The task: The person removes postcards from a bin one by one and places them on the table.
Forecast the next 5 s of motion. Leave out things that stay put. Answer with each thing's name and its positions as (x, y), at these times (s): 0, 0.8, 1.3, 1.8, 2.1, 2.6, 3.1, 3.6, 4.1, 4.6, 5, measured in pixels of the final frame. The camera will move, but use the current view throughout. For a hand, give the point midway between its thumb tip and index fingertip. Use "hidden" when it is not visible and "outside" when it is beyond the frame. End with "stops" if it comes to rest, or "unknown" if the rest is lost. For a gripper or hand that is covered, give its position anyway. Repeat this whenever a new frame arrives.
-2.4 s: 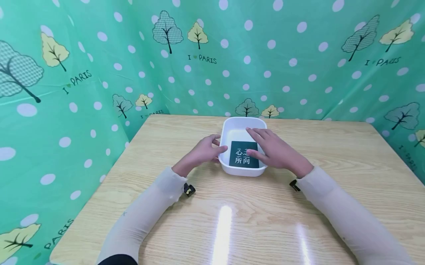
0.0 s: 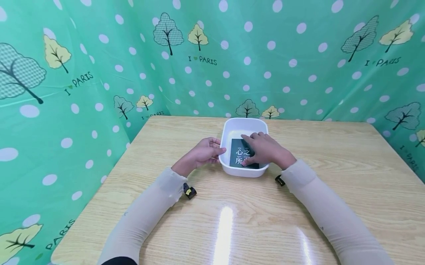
dark green postcard with four large characters: (244, 154) (243, 150) (252, 134) (275, 126) (286, 126) (293, 138) (290, 149) stops
right hand: (240, 150) (242, 134) (256, 115) (283, 104) (297, 104) (298, 115) (287, 138) (286, 143) (284, 138) (270, 126) (260, 126)

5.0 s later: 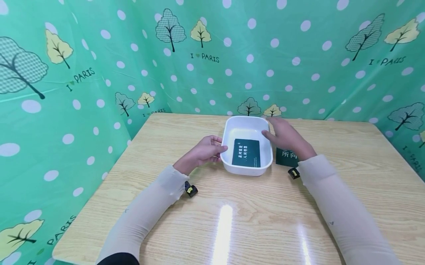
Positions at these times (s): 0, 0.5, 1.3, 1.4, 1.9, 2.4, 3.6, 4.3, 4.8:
dark green postcard with two text columns: (246, 153) (246, 153) (246, 153) (246, 153) (246, 153) (246, 153) (246, 152) (246, 149) (253, 139)
right hand: (262, 125) (248, 136) (242, 145) (242, 147) (242, 150) (242, 151) (241, 148) (245, 133) (257, 118)

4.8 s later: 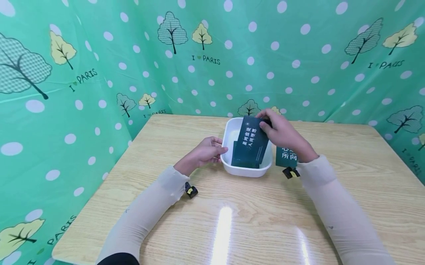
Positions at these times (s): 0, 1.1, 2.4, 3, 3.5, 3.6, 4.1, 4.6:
dark green postcard with two text columns: (253, 140) (295, 123) (293, 147) (290, 150) stops
right hand: (258, 119) (308, 101) (290, 135) (286, 140) (286, 144) (286, 144) (284, 139) (270, 124)

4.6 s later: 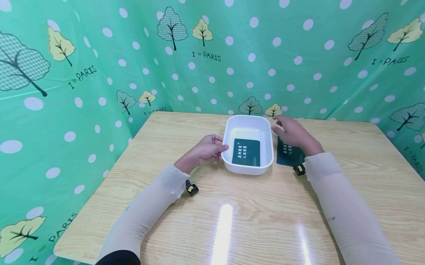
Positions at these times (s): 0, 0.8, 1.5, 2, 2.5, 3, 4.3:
dark green postcard with two text columns: (246, 152) (246, 152) (246, 152) (246, 152) (246, 150) (247, 149) (254, 133)
right hand: (271, 122) (251, 132) (243, 147) (244, 151) (245, 148) (244, 143) (259, 113)

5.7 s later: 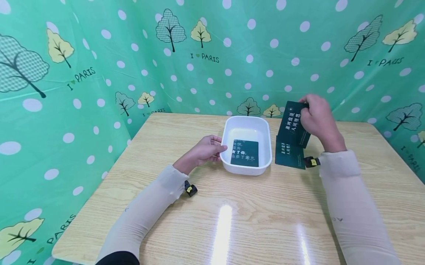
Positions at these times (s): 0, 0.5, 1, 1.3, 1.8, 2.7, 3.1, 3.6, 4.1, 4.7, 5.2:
dark green postcard with two text columns: (295, 124) (294, 140) (292, 146) (290, 148) stops
right hand: (303, 103) (296, 120) (289, 133) (287, 136) (285, 140) (284, 137) (275, 126) (260, 126) (249, 133) (242, 143) (241, 148)

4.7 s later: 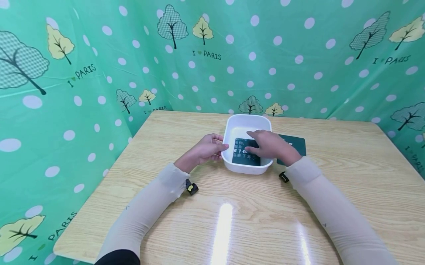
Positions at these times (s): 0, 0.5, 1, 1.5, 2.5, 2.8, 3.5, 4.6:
dark green postcard with shiny text rows: (246, 152) (246, 152) (247, 152) (247, 151) (247, 147) (247, 145) (255, 129) (294, 111)
right hand: (244, 142) (243, 147) (242, 150) (243, 147) (245, 131) (247, 126) (263, 111) (308, 93)

